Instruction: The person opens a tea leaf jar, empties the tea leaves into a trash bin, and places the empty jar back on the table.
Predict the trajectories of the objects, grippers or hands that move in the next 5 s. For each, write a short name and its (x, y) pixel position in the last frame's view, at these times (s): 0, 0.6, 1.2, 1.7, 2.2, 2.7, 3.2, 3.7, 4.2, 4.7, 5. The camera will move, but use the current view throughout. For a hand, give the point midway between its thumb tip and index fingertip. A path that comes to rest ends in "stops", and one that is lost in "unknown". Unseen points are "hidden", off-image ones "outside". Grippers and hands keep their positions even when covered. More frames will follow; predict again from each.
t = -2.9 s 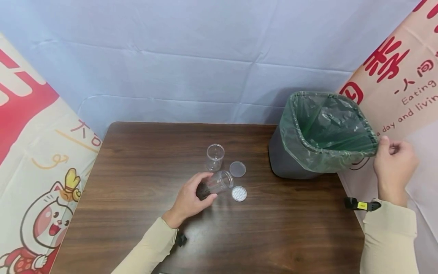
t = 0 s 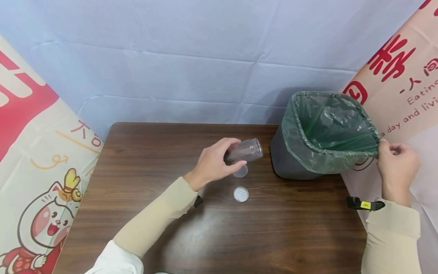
clear plastic tea jar: (242, 152) (259, 137) (285, 123) (305, 115) (322, 109) (329, 113) (330, 115) (327, 118) (326, 120) (322, 122) (318, 126)
left hand: (247, 152) (263, 137) (290, 124) (308, 116) (325, 110) (332, 114) (335, 115) (333, 119) (334, 117) stops

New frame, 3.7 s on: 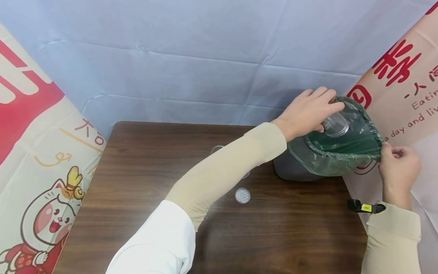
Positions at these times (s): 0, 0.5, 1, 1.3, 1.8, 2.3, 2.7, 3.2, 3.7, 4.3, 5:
clear plastic tea jar: (331, 120) (330, 122) (325, 124) (322, 128) (318, 132) (317, 132) (314, 134) (315, 133) (320, 133) (338, 123) (338, 119)
left hand: (336, 121) (338, 120) (338, 117) (339, 116) (335, 121) (334, 128) (340, 128) (342, 127) (350, 125) (341, 120) (336, 119)

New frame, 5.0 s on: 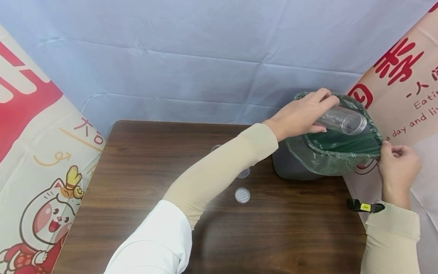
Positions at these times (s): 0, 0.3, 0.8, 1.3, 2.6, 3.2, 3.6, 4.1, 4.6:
clear plastic tea jar: (339, 119) (343, 118) (342, 118) (338, 115) (312, 112) (284, 121) (274, 129) (261, 143) (243, 155)
left hand: (338, 119) (340, 116) (338, 117) (332, 115) (308, 120) (287, 126) (277, 135) (267, 148) (249, 161)

